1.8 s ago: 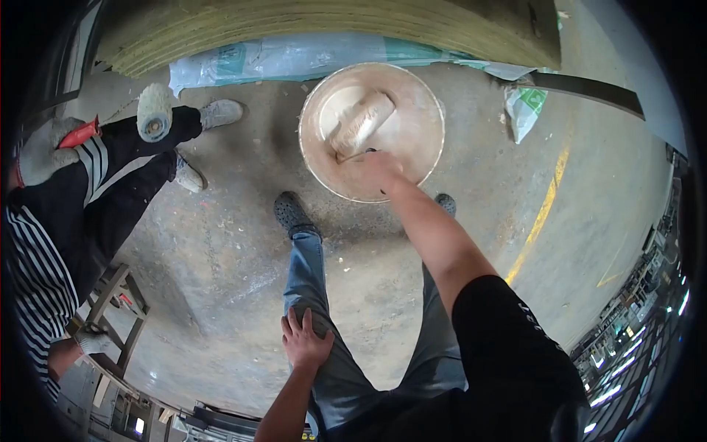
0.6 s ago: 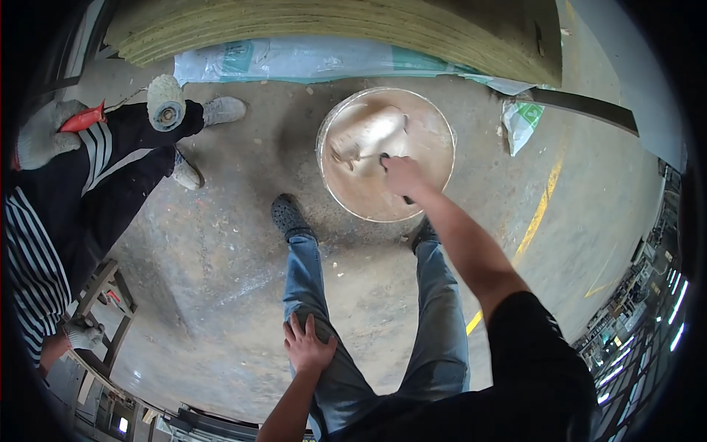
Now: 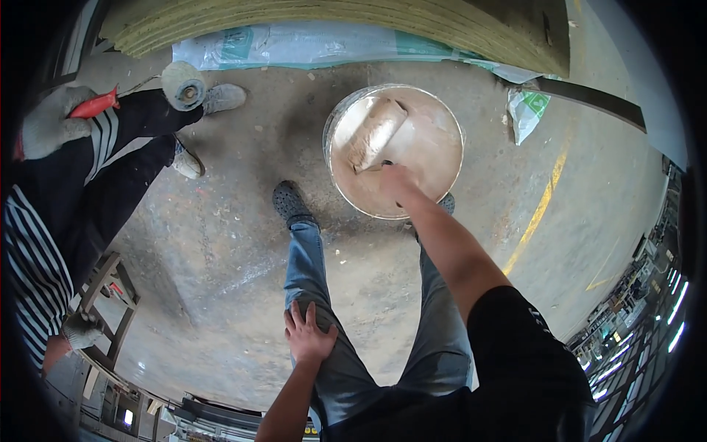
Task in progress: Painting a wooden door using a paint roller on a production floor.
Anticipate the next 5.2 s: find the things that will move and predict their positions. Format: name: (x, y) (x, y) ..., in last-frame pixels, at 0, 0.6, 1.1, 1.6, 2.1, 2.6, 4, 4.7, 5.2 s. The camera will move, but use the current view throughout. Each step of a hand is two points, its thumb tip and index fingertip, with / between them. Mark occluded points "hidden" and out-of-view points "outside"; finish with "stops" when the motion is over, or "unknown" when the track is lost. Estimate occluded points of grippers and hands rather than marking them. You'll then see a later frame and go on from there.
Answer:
paint roller with black handle: (376, 135) (413, 154) (394, 183) (405, 195) (415, 175) (432, 165) (416, 204) (403, 169) (423, 231)
left hand: (332, 329)/(310, 304) (317, 329)/(302, 306) (349, 366)/(337, 352) (356, 376)/(347, 363) (371, 376)/(361, 364) (372, 376)/(362, 363) unknown
right hand: (388, 180)/(389, 175) (438, 267)/(433, 242) (434, 281)/(435, 253) (440, 271)/(448, 251) (456, 257)/(457, 242) (457, 258)/(463, 247) (433, 283)/(445, 267) (467, 255)/(475, 243) (487, 290)/(496, 282)

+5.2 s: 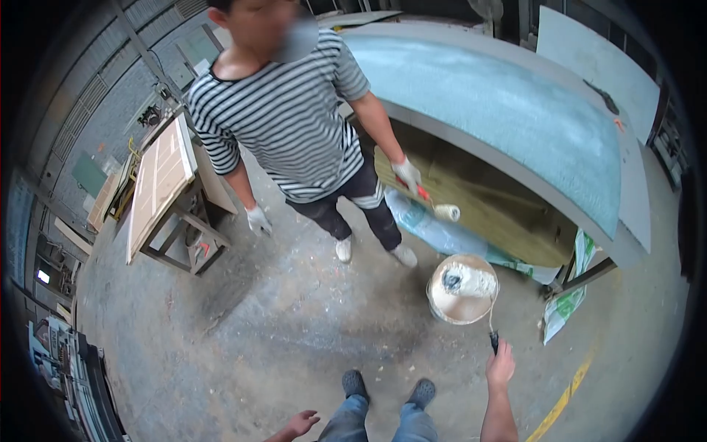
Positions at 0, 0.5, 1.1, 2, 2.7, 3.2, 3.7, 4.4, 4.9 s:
paint roller with black handle: (470, 283) (393, 326) (146, 250) (125, 235) (135, 227) (135, 211) (141, 237) (139, 221) (141, 191)
left hand: (320, 418)/(316, 412) outside outside (185, 397)/(191, 398) (123, 319)/(126, 321) (123, 313)/(125, 316) (125, 297)/(129, 299) (126, 310)/(128, 311) (122, 285)/(125, 287)
right hand: (495, 355)/(501, 340) (462, 388)/(463, 372) (197, 278)/(189, 265) (136, 262)/(141, 255) (132, 251)/(138, 245) (134, 228)/(139, 222) (129, 259)/(134, 252) (134, 240)/(138, 233) (141, 201)/(145, 197)

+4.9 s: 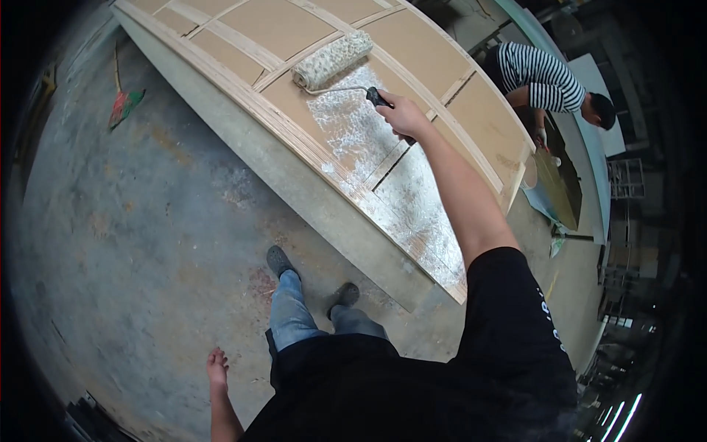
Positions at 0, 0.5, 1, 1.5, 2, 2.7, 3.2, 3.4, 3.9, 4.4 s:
paint roller with black handle: (333, 61) (463, 218) (469, 136) (462, 140) (451, 172) (460, 98) (418, 184) (387, 76) (374, 102) (352, 85)
left hand: (222, 352)/(222, 348) (248, 338)/(245, 332) (238, 298)/(236, 293) (218, 137)/(227, 140) (224, 137)/(239, 136) (217, 157)/(229, 160) (221, 151)/(225, 155) (221, 154)/(224, 158) (223, 142)/(226, 142) (178, 94)/(187, 98)
right hand: (383, 111)/(382, 96) (479, 292)/(484, 274) (457, 193)/(466, 184) (438, 192)/(449, 187) (423, 233)/(439, 227) (431, 137)/(444, 139) (426, 264)/(439, 245) (409, 140)/(418, 125) (359, 183)/(379, 170) (367, 155)/(381, 140)

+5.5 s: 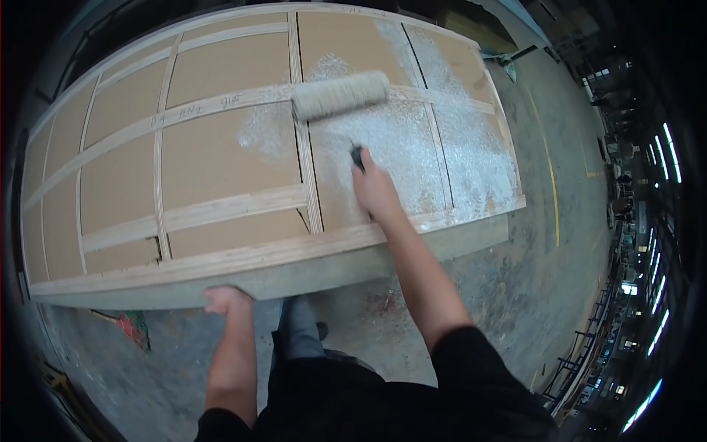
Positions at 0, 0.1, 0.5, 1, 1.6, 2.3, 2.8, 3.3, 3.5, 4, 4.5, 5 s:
paint roller with black handle: (340, 96) (338, 61) (411, 201) (393, 56) (445, 95) (489, 178) (501, 128) (520, 204) (510, 172) (495, 97) (495, 111) (507, 161)
left hand: (204, 290)/(210, 299) (207, 285)/(213, 295) (206, 294)/(214, 303) (205, 287)/(216, 292) (200, 287)/(211, 284) (188, 290)/(195, 283) (232, 291)/(237, 286) (313, 268)/(314, 263) (313, 277)/(311, 274) (314, 283)/(310, 277) (312, 298)/(312, 285) (314, 281)/(306, 273)
right hand: (358, 172)/(369, 154) (353, 124)/(363, 108) (423, 278)/(435, 256) (415, 113)/(422, 103) (457, 155)/(463, 147) (502, 235)/(507, 223) (511, 177)/(513, 167) (525, 260)/(529, 247) (519, 226)/(521, 215) (503, 142)/(504, 134) (509, 162)/(510, 151) (520, 217)/(523, 200)

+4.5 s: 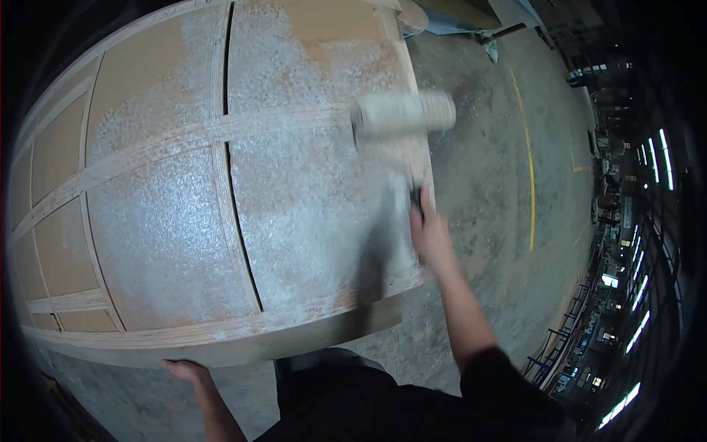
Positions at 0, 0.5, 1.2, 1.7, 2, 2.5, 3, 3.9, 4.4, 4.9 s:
paint roller with black handle: (403, 114) (414, 209) (328, 128) (314, 148) (224, 85) (325, 194) (337, 186) (326, 39) (420, 177) outside
left hand: (163, 357)/(167, 342) (160, 345)/(161, 332) (156, 340)/(161, 328) (168, 348)/(172, 336) (165, 344)/(170, 333) (166, 350)/(174, 343) (162, 346)/(169, 341) (168, 353)/(175, 345) stops
right hand: (416, 211)/(427, 188) (420, 304)/(434, 277) (368, 227)/(376, 195) (387, 236)/(386, 201) (284, 161)/(291, 131) (378, 287)/(383, 255) (386, 282)/(394, 250) (364, 119)/(375, 97) (421, 273)/(436, 249) (394, 34)/(400, 36)

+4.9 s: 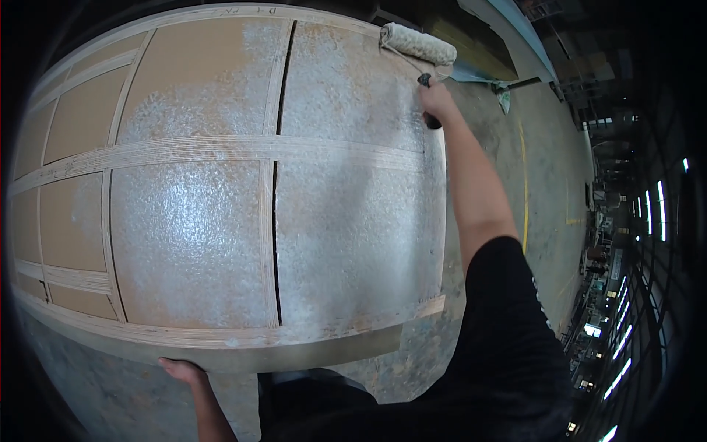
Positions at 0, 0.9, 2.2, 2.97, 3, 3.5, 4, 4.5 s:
paint roller with black handle: (419, 45) (386, 262) (274, 301) (428, 269) (430, 269) (157, 321) (231, 306) (365, 276)
left hand: (158, 359)/(166, 351) (154, 346)/(161, 346) (334, 411)/(334, 405) (329, 407)/(329, 402) (332, 407)/(332, 403) (335, 413)/(335, 409) (310, 414)/(306, 407) (324, 401)/(325, 397)
right hand: (422, 89)/(426, 90) (455, 312)/(450, 289) (374, 312)/(355, 293) (487, 296)/(482, 280) (486, 295)/(480, 279) (245, 313)/(218, 294) (335, 312)/(314, 292) (445, 302)/(435, 284)

